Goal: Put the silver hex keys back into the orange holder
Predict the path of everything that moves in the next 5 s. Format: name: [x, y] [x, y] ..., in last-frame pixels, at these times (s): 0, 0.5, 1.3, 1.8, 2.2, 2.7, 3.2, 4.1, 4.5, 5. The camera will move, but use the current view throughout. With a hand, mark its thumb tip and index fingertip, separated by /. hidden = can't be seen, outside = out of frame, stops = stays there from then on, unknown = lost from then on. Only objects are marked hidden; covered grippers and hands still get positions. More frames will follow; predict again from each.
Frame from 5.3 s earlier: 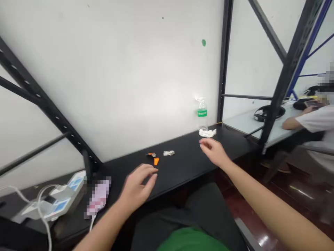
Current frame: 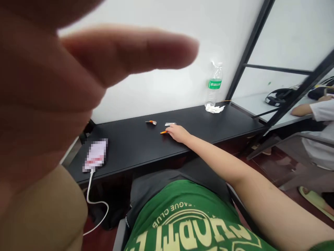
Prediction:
silver hex key: hidden hidden hidden [169, 124] [173, 124] [179, 124] [169, 129] [167, 131] hidden hidden
right hand: [169, 131]/[166, 132] [168, 132]/[166, 132] [169, 131]/[166, 131] [172, 126]/[169, 125] [178, 123]/[176, 125] [183, 127]/[183, 127] [173, 128]/[170, 130] [173, 131]/[169, 133] [171, 134]/[165, 133] [179, 127]/[179, 126]

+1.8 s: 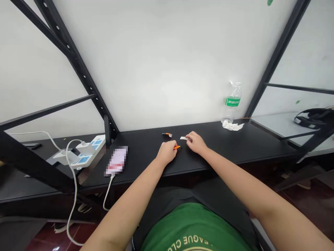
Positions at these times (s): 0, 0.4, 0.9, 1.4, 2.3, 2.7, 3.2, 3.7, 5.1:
silver hex key: [186, 138] [189, 137] [195, 139] [186, 143] [183, 145] hidden hidden hidden hidden
silver hex key: hidden hidden hidden hidden hidden hidden [192, 138] [185, 144] hidden
right hand: [188, 141]/[185, 138] [194, 138]/[192, 140] [199, 142]/[199, 142] [190, 143]/[187, 144] [190, 146]/[186, 147] [188, 148]/[182, 147] [195, 142]/[195, 141] [191, 144]/[189, 144] [190, 140]/[191, 141]

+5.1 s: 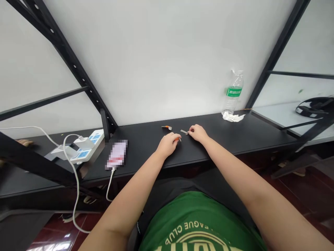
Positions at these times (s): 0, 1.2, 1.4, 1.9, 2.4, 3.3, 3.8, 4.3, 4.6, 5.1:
silver hex key: [185, 132] [179, 135] [179, 137] hidden hidden hidden hidden hidden hidden hidden
silver hex key: hidden hidden hidden hidden [182, 132] [179, 137] [179, 140] hidden hidden hidden
left hand: [176, 139]/[181, 138] [176, 139]/[175, 140] [175, 138]/[175, 139] [176, 143]/[177, 145] [175, 141]/[180, 140] [174, 140]/[174, 141] stops
right hand: [188, 132]/[189, 133] [186, 140]/[184, 139] [185, 140]/[182, 141] [181, 142]/[178, 143] [186, 129]/[185, 130] [186, 142]/[183, 141] [184, 143]/[182, 143] [177, 141]/[177, 140] [176, 141]/[176, 140] [186, 131]/[185, 132]

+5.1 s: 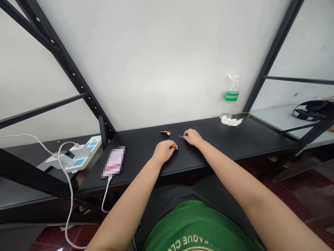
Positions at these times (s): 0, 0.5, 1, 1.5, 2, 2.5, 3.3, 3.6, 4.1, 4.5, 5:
silver hex key: [182, 137] [187, 138] [180, 147] [179, 146] [178, 145] hidden hidden hidden hidden hidden hidden
small silver hex key: hidden [181, 139] [181, 139] [181, 139] hidden hidden hidden [182, 136] [176, 138] [175, 141] [176, 142]
left hand: [175, 146]/[177, 148] [175, 146]/[177, 146] [174, 147]/[176, 147] [174, 147]/[177, 147] [174, 147]/[175, 149] [171, 145]/[173, 146] [174, 144]/[176, 145] [174, 145]/[176, 140] [173, 143]/[173, 141] [172, 143]/[172, 144] [173, 144]/[173, 145]
right hand: [186, 136]/[185, 137] [193, 137]/[192, 139] [186, 149]/[184, 150] [183, 148]/[182, 149] [178, 144]/[179, 146] [171, 142]/[175, 146] [184, 143]/[185, 139] [180, 136]/[181, 132] [178, 136]/[180, 136] [176, 139]/[178, 140] [177, 140]/[178, 141]

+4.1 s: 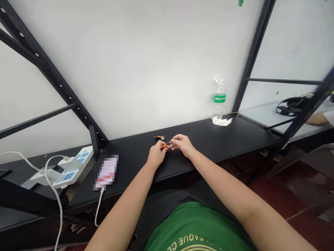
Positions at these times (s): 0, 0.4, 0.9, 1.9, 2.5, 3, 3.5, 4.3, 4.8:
orange hex key holder: [165, 146] [164, 148] [165, 148] [164, 148] [174, 140] [182, 133] stops
orange holder with dark hex keys: [159, 137] [159, 137] [159, 137] [159, 137] [160, 137] [164, 144] [165, 144] [163, 144] [166, 143]
left hand: [167, 148]/[166, 146] [166, 148]/[166, 149] [167, 148]/[167, 150] [166, 150]/[167, 150] [157, 140]/[160, 133] [164, 145]/[165, 146] [164, 145]/[165, 146] [162, 144]/[164, 145] [166, 145]/[167, 145]
right hand: [170, 140]/[173, 141] [168, 144]/[171, 145] [170, 144]/[171, 145] [166, 148]/[166, 150] [181, 139]/[178, 134] [169, 147]/[166, 143] [169, 147]/[169, 147] [173, 145]/[172, 143] [171, 144]/[170, 146]

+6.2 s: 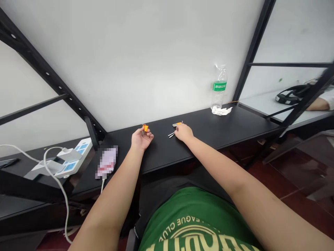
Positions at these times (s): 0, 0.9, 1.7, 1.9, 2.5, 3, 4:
orange holder with dark hex keys: [145, 129] [147, 127] [157, 128] [161, 129] [165, 131] [163, 132] [165, 131]
left hand: [145, 128]/[145, 128] [146, 127]/[147, 129] [156, 126]/[157, 130] [159, 127]/[159, 129] [166, 129]/[164, 132] [163, 133]/[163, 134] [166, 133]/[167, 133]
right hand: [177, 130]/[176, 132] [173, 136]/[172, 136] [161, 142]/[169, 142] [166, 131]/[170, 134] [167, 129]/[167, 132] [175, 129]/[171, 127] [170, 133]/[167, 131]

